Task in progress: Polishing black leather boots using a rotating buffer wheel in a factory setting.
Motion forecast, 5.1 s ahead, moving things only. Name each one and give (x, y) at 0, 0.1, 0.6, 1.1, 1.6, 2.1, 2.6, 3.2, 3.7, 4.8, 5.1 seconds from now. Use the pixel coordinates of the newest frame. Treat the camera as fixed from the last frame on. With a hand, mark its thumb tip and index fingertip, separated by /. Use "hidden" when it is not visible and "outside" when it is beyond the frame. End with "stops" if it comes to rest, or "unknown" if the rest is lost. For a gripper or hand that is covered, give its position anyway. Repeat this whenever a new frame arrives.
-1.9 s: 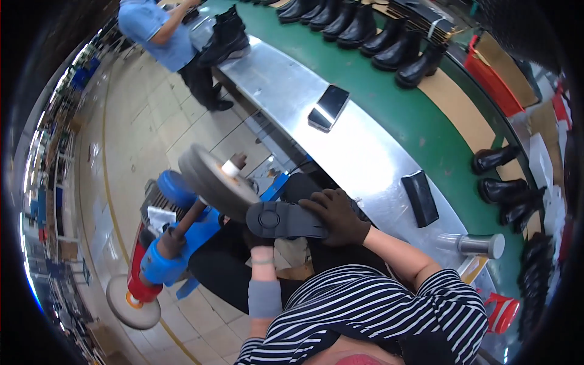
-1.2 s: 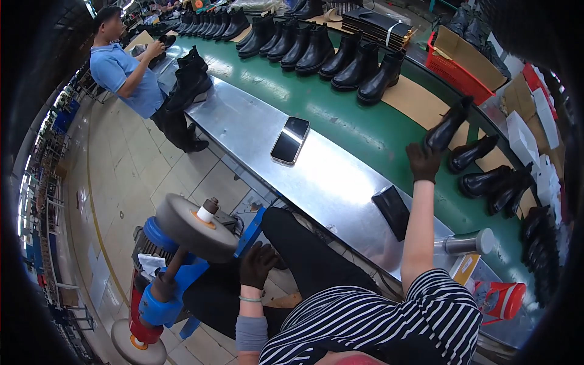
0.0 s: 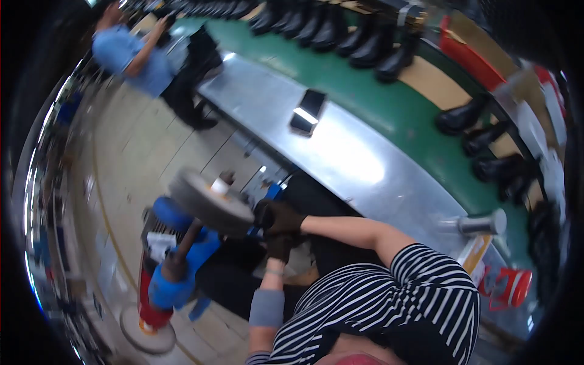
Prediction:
black leather ankle boot: (398, 59) (398, 59) (398, 59) (398, 59) (398, 59) (403, 56) (414, 75) (289, 218) (270, 247) (282, 241) (272, 242)
black polishing wax bar: (263, 217) (261, 220) (257, 225) (271, 197) (340, 137) stops
left hand: (288, 230)/(284, 220) (281, 228)/(277, 220) (272, 231)/(268, 225) (286, 225)/(272, 209) (288, 221)/(282, 210) (286, 224)/(282, 216) (284, 222)/(283, 214) (271, 208)/(275, 195) (245, 233)/(253, 221) (252, 227)/(264, 215) (244, 236)/(255, 226)
right hand: (265, 232)/(258, 203) (263, 236)/(255, 206) (254, 237)/(250, 209) (267, 209)/(274, 176) (345, 129)/(354, 123) (396, 64)/(397, 67) (430, 95)/(429, 94) (297, 165)/(295, 160) (248, 193)/(240, 204) (272, 173)/(251, 188) (251, 183)/(239, 192)

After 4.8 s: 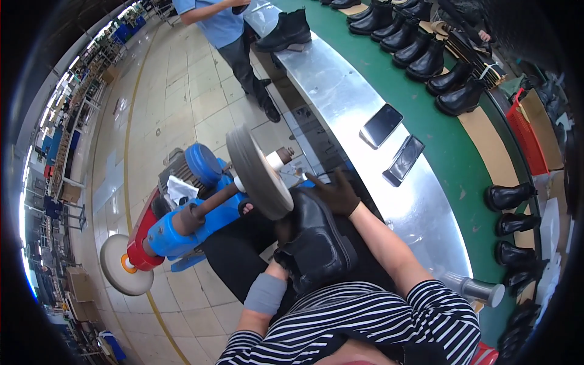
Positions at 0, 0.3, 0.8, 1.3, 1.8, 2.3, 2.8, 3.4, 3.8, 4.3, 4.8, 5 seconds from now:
black leather ankle boot: (315, 239) (300, 236) (308, 242) (312, 224) (285, 254) (308, 236) (312, 242) (306, 226) (294, 218) (296, 243) (300, 245) (297, 233)
left hand: (286, 213)/(302, 206) (272, 218)/(287, 213) (291, 207)/(302, 207) (283, 199)/(284, 195) (280, 212)/(277, 206) (283, 208)/(286, 202) (276, 241)/(290, 234) (291, 215)/(303, 212) (281, 210)/(292, 204) (288, 223)/(296, 219) (285, 227)/(294, 221) (278, 219)/(288, 211)
right hand: (329, 169)/(302, 175) (302, 170)/(284, 173) (328, 274)/(324, 220) (330, 233)/(317, 229) (326, 268)/(293, 231) (341, 266)/(319, 222) (356, 228)/(350, 217) (316, 200)/(311, 199) (294, 192)/(290, 190) (290, 214)/(282, 211) (312, 196)/(306, 182) (294, 181)/(289, 174)

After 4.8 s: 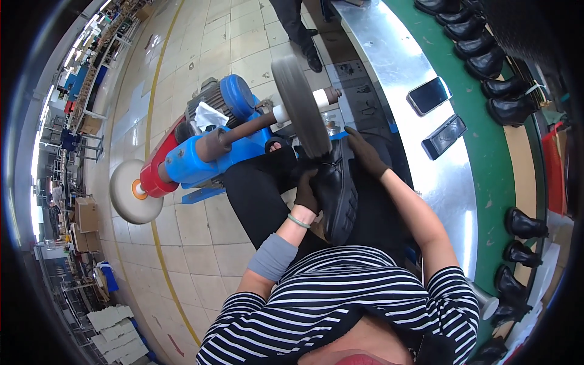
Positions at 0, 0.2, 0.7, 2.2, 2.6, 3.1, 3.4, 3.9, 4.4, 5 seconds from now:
black leather ankle boot: (334, 190) (331, 179) (328, 180) (376, 182) (340, 167) (353, 172) (344, 173) (318, 175) (345, 181) (380, 160)
left hand: (314, 172)/(324, 168) (309, 162)/(321, 156) (302, 162)/(313, 156) (353, 183)/(359, 179) (330, 150)/(345, 146) (324, 145)/(336, 139) (309, 145)/(320, 138) (286, 151)/(296, 142) (312, 159)/(324, 154) (340, 161)/(346, 142)
right hand: (348, 147)/(345, 132) (331, 128)/(326, 121) (331, 112)/(320, 119) (382, 168)/(396, 140) (336, 187)/(339, 144) (366, 197)/(365, 176) (355, 182)/(347, 162) (331, 186)/(318, 172) (357, 206)/(361, 186) (400, 215)/(422, 175)

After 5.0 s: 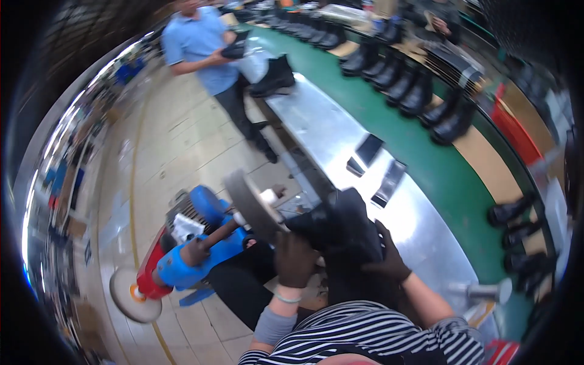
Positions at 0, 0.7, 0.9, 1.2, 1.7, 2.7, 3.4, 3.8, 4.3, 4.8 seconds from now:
black leather ankle boot: (342, 226) (506, 184) stops
black leather ankle boot: (454, 124) (454, 124) (454, 124) (459, 130) (470, 143) (303, 264) (297, 268) (304, 255) (290, 267) (309, 269)
left hand: (300, 241)/(300, 224) (319, 249)/(327, 247) (314, 250)/(322, 249) (308, 252)/(316, 252) (308, 246)/(317, 245) (286, 237)/(288, 229) (269, 240)/(273, 231) (289, 240)/(296, 234) (268, 235)/(275, 228) (294, 238)/(309, 238)
right hand: (367, 265)/(376, 225) (472, 183)/(461, 180) (451, 152)/(442, 157) (453, 132)/(443, 138) (474, 165)/(471, 160) (297, 221)/(290, 217) (276, 210)/(268, 216) (310, 192)/(289, 203) (278, 207)/(268, 205) (319, 252)/(310, 230)

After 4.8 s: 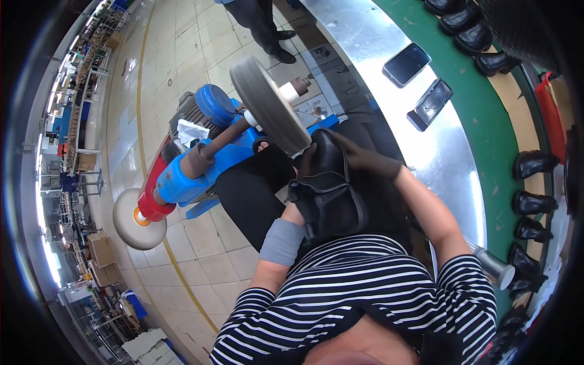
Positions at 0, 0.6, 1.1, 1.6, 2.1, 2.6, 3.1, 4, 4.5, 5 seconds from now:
black leather ankle boot: (328, 187) (348, 150) (345, 164) (312, 183) (314, 189) (340, 174) (313, 159) (292, 167) (299, 174) (329, 171)
left hand: (314, 146)/(330, 147) (288, 138)/(297, 128) (288, 142)/(300, 131) (304, 158)/(316, 153) (302, 157)/(310, 150) (285, 176)/(309, 167) (314, 161)/(317, 148) (279, 161)/(292, 146) (282, 158)/(305, 153) (317, 176)/(329, 169)
right hand: (342, 168)/(334, 138) (363, 160)/(348, 155) (365, 191)/(358, 165) (338, 202)/(309, 167) (339, 215)/(310, 183) (384, 159)/(378, 137) (325, 134)/(315, 133) (320, 137)/(318, 130) (312, 116)/(304, 127) (318, 109)/(304, 116)

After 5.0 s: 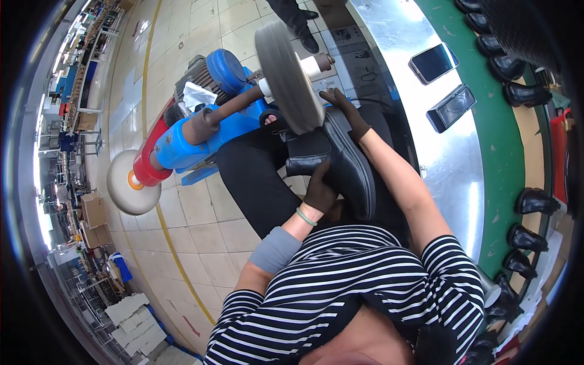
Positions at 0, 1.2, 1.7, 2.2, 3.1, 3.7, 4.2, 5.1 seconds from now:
black leather ankle boot: (338, 160) (352, 153) (344, 144) (319, 139) (425, 130) (542, 193) stops
black leather ankle boot: (527, 95) (527, 95) (527, 95) (527, 95) (527, 95) (527, 95) (528, 108) (420, 142)
left hand: (324, 162)/(337, 157) (327, 128)/(337, 120) (318, 113)/(329, 106) (289, 114)/(298, 105) (293, 115)/(319, 89) (348, 146)/(353, 140) (325, 150)/(330, 151) (336, 128)/(349, 125)
right hand: (335, 92)/(318, 96) (336, 152)/(341, 111) (369, 165)/(362, 141) (347, 146)/(326, 132) (412, 192)/(443, 141) (524, 191)/(514, 175) (519, 103)/(509, 100) (467, 122)/(459, 116)

